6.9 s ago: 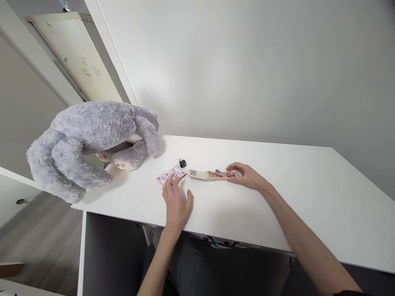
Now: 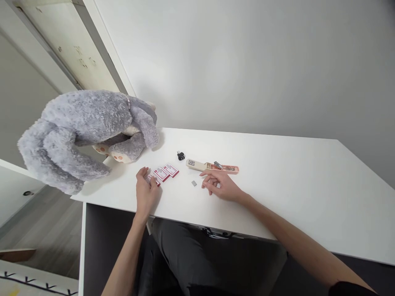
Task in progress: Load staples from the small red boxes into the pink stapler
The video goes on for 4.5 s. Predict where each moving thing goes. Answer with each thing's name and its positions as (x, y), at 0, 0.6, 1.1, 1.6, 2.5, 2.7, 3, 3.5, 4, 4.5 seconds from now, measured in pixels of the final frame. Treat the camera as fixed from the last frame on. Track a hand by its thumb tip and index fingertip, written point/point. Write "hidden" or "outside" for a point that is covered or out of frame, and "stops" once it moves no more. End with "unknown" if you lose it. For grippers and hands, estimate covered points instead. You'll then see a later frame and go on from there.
small red staple box: (162, 173) (170, 170) stops
silver strip of staples: (194, 183) (194, 183) (200, 187) (204, 187) (215, 170) (218, 166) (221, 160) (219, 161) (218, 164) hidden
left hand: (154, 177)/(146, 167) (168, 173)/(165, 163) (189, 173)/(191, 161) (191, 174)/(191, 162) (193, 175)/(196, 167) stops
right hand: (204, 184)/(200, 178) (203, 189)/(196, 182) (199, 190)/(195, 187) (202, 191)/(202, 185) (211, 170)/(209, 170) (221, 160)/(219, 157) (222, 161)/(220, 159) (222, 163)/(217, 160) (220, 165)/(218, 164) (218, 167)/(215, 166)

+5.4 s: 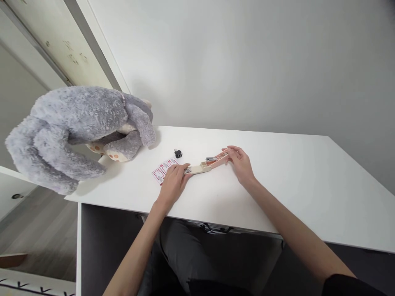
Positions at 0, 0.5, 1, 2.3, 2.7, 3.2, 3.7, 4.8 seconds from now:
small red staple box: (165, 169) (165, 169) (165, 169) (165, 169) (165, 169) (165, 169) (165, 169) (173, 166)
black binder clip: (178, 154) (178, 154) (178, 154) (179, 153) (192, 158) (200, 166) (199, 164) (202, 160)
left hand: (190, 175)/(191, 166) (194, 178)/(193, 165) (199, 184)/(196, 167) (188, 165)/(182, 153) (190, 166)/(194, 155) (198, 171)/(200, 163) (197, 170)/(203, 157) (179, 165)/(175, 160)
right hand: (228, 149)/(227, 149) (216, 161)/(214, 153) (207, 171)/(205, 165) (210, 168)/(211, 149) (210, 163)/(212, 147) (211, 160)/(211, 152) (211, 161)/(210, 153) (217, 158)/(215, 151)

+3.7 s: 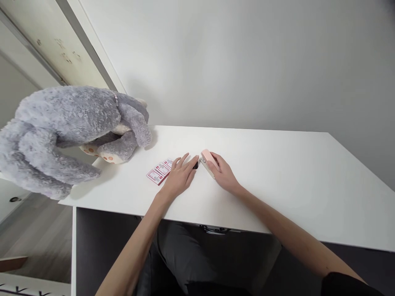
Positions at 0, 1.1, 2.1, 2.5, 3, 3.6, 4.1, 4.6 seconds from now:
small red staple box: (154, 177) hidden hidden hidden (182, 179) (186, 175) (197, 171) (200, 170)
small red staple box: (162, 170) (169, 168) (187, 181) (192, 177) (192, 175) (196, 172) (202, 173) hidden
small red staple box: (169, 164) (174, 166) (195, 178) (201, 174) (203, 173) (203, 173) (203, 173) hidden
left hand: (194, 171)/(200, 157) (175, 166)/(171, 161) (197, 189)/(193, 169) (203, 184)/(198, 166) (193, 188)/(185, 164) (196, 182)/(188, 159) (209, 180)/(196, 159) (196, 167)/(189, 165)

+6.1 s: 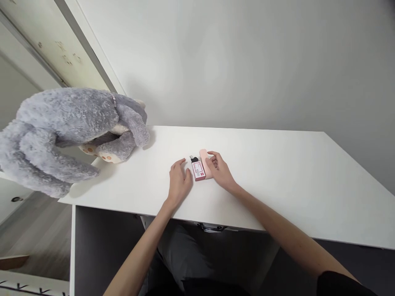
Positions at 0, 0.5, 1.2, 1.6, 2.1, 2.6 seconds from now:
pink and cream stapler: (206, 164) (206, 164) (206, 160) (206, 160) (228, 158) (267, 157)
left hand: (188, 170)/(186, 160) (189, 172)/(187, 156) (169, 176)/(163, 169) (173, 175)/(168, 169) (174, 175)/(170, 170) (175, 174)/(172, 169)
right hand: (207, 159)/(207, 154) (213, 157)/(212, 152) (181, 174)/(178, 171) (189, 177)/(185, 176) (199, 169)/(200, 167) (234, 164)/(233, 164)

